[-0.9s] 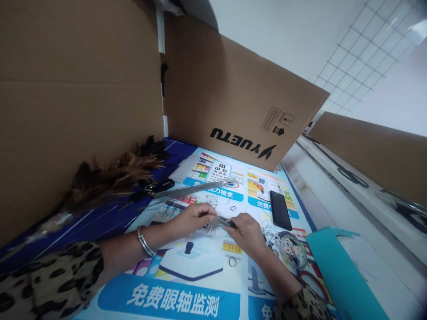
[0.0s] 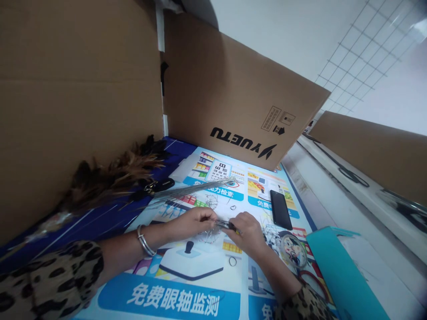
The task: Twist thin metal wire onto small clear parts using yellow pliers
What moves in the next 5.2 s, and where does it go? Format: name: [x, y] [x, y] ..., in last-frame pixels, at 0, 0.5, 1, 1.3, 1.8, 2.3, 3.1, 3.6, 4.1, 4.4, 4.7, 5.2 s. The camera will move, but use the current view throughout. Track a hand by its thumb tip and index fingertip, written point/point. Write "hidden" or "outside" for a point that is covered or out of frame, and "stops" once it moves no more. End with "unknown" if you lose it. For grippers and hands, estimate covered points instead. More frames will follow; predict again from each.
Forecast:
left hand: [217, 224]/[216, 227] [217, 225]/[216, 228] [218, 228]/[214, 231] [217, 227]/[214, 230] [217, 229]/[215, 232] [217, 229]/[214, 232] [217, 228]/[215, 231] [216, 220]/[216, 225] [213, 220]/[213, 224] [212, 218]/[212, 222] stops

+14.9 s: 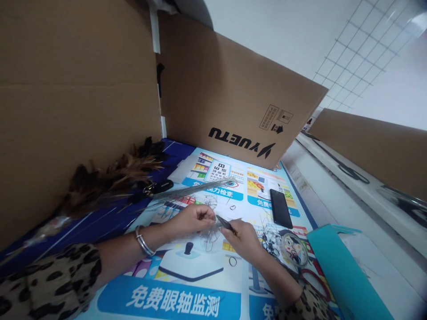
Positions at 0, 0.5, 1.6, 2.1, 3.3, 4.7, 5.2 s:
thin looped wire craft piece: [211, 233] [209, 228] [210, 227] [208, 224] [211, 225] [212, 221] [212, 221]
left hand: [214, 222]/[211, 224] [212, 215]/[210, 218] [213, 219]/[209, 222] [213, 214]/[212, 216] [212, 221]/[211, 219] [213, 216]/[214, 216] [213, 216]/[212, 216]
right hand: [224, 229]/[232, 237] [224, 229]/[233, 236] [226, 225]/[234, 228] [222, 222]/[232, 231] [221, 224]/[233, 234] [223, 224]/[227, 234] [224, 223]/[228, 234]

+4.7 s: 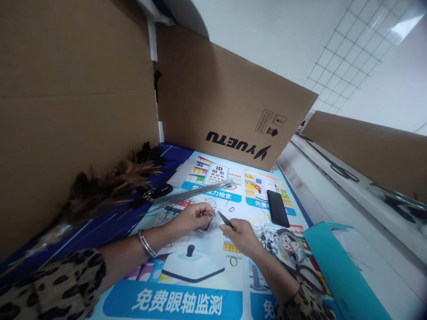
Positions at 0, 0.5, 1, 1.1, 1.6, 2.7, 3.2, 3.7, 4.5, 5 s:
right hand: [223, 226]/[227, 235] [224, 225]/[228, 235] [220, 224]/[223, 234] [219, 224]/[223, 234] [219, 225]/[225, 235] [219, 228]/[226, 239] [219, 229]/[225, 240] [220, 225]/[227, 237] [224, 224]/[231, 233] [222, 225]/[226, 223]

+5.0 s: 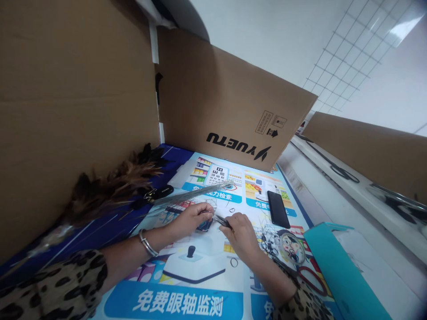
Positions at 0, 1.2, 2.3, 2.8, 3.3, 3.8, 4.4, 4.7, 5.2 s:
right hand: [222, 226]/[226, 224] [223, 227]/[232, 226] [221, 229]/[230, 232] [222, 227]/[230, 236] stops

